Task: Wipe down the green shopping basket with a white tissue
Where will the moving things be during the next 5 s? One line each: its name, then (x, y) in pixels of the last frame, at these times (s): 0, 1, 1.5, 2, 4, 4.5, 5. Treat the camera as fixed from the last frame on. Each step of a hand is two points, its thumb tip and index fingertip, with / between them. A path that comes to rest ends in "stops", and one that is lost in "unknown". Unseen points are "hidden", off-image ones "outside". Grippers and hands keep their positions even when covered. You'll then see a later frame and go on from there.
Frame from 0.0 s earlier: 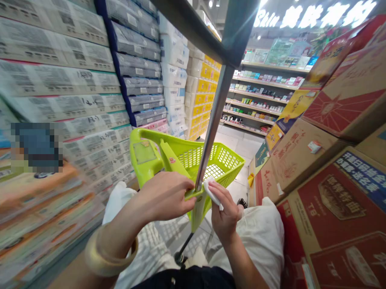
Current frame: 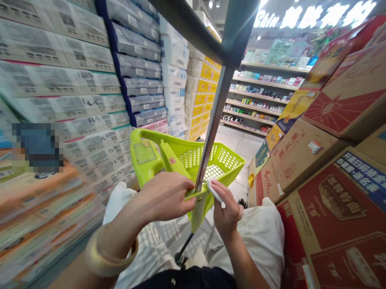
green shopping basket cart: (192, 171) (191, 171) (190, 171) hidden (181, 181) (180, 179) (179, 176)
white tissue: (214, 191) (212, 184) (203, 191) hidden (190, 191) (197, 186) (193, 186)
left hand: (194, 198)/(187, 201) (181, 200)/(173, 205) (175, 190)/(160, 192) (219, 197)/(227, 175) unknown
right hand: (216, 196)/(210, 187) (216, 187)/(207, 180) (211, 197)/(202, 186) unknown

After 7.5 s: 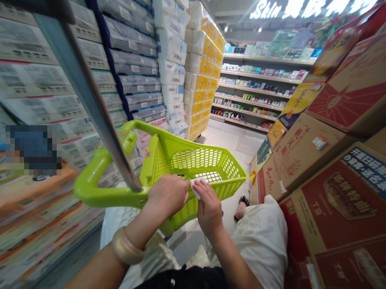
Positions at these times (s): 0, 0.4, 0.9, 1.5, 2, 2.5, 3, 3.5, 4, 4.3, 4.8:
green shopping basket cart: (180, 174) (181, 175) (187, 176) (190, 174) (188, 175) (183, 176) (180, 176) stops
white tissue: (196, 187) (200, 188) (205, 189) (216, 192) (220, 195) (225, 196) (223, 197) (216, 198) (218, 196) (239, 194) (239, 194)
left hand: (186, 189)/(182, 193) (186, 190)/(181, 195) (185, 186)/(177, 185) (211, 193)/(208, 188) (208, 194)/(203, 193) (202, 196)/(198, 195) stops
right hand: (204, 196)/(195, 185) (207, 196)/(198, 185) (213, 197)/(204, 185) (221, 202)/(213, 190) (226, 204)/(217, 192) (232, 208)/(223, 196) (229, 208)/(220, 195) (222, 208)/(214, 197) (225, 208)/(216, 194) (242, 204)/(236, 190) (244, 204)/(236, 190)

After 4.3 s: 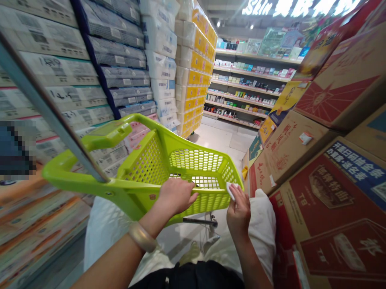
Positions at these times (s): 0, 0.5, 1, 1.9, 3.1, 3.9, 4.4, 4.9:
white tissue: (231, 190) (231, 190) (238, 191) (215, 191) (235, 192) (211, 194) (212, 194) (214, 193)
right hand: (234, 200)/(228, 186) (235, 200)/(228, 186) (241, 199)/(235, 187) (220, 202)/(211, 191) (238, 200)/(231, 188) (217, 204)/(207, 193) (219, 203)/(209, 192) (220, 203)/(211, 192)

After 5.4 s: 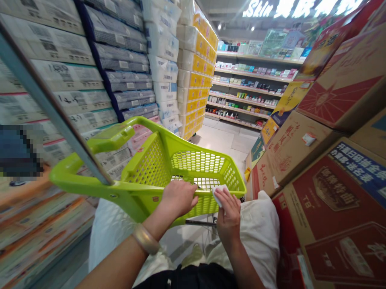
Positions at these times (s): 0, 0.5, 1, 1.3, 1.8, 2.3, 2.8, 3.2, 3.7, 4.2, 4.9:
white tissue: (218, 194) (223, 193) (229, 194) (238, 193) (231, 192) (221, 193) (215, 194) (230, 192) (234, 191) (238, 191) (217, 193)
right hand: (224, 205)/(215, 193) (228, 203)/(220, 191) (233, 203)/(226, 191) (242, 202)/(235, 191) (236, 202)/(228, 191) (226, 205)/(216, 194) (221, 204)/(211, 194) (234, 202)/(227, 190) (237, 201)/(231, 189) (241, 200)/(235, 189) (223, 204)/(213, 192)

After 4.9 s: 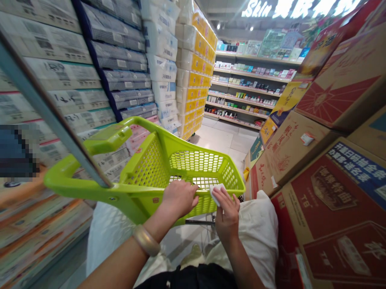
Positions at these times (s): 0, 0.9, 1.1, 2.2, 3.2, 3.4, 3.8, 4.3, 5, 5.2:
green shopping basket cart: (173, 177) (173, 178) (176, 175) (187, 158) (194, 155) stops
white tissue: (217, 193) (245, 193) (245, 192) (226, 189) (193, 192) (220, 185) (205, 188) (204, 186) (215, 184) (197, 189)
left hand: (197, 196)/(193, 194) (198, 197)/(193, 196) (200, 195)/(192, 193) (197, 181)/(202, 166) (191, 197)/(194, 184) (192, 197)/(193, 184) (191, 196)/(193, 183) (190, 194)/(191, 181) stops
right hand: (222, 204)/(213, 192) (246, 197)/(241, 188) (247, 197)/(242, 189) (230, 192)/(222, 189) (201, 201)/(190, 194) (221, 194)/(214, 185) (211, 196)/(200, 188) (210, 196)/(200, 186) (217, 194)/(210, 184) (205, 200)/(193, 191)

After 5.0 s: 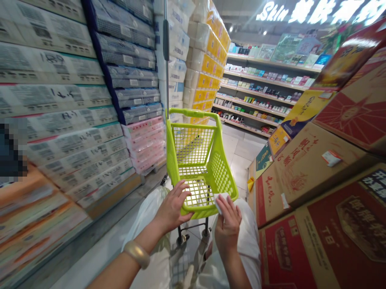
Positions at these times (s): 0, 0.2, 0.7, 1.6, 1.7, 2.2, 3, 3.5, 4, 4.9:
white tissue: (220, 201) (199, 206) (198, 207) (196, 209) (195, 208) (197, 208) (232, 202) (236, 203) (210, 208) (214, 208)
left hand: (189, 211)/(192, 197) (189, 211)/(191, 198) (189, 214)/(192, 200) (190, 215)/(192, 203) (190, 215)/(191, 204) (190, 214)/(190, 205) stops
right hand: (221, 214)/(215, 200) (207, 220)/(195, 208) (206, 222)/(194, 210) (204, 224)/(192, 212) (204, 225)/(191, 213) (206, 223)/(193, 213) (235, 214)/(229, 202) (238, 216)/(232, 203) (214, 220)/(206, 205) (219, 219)/(209, 206)

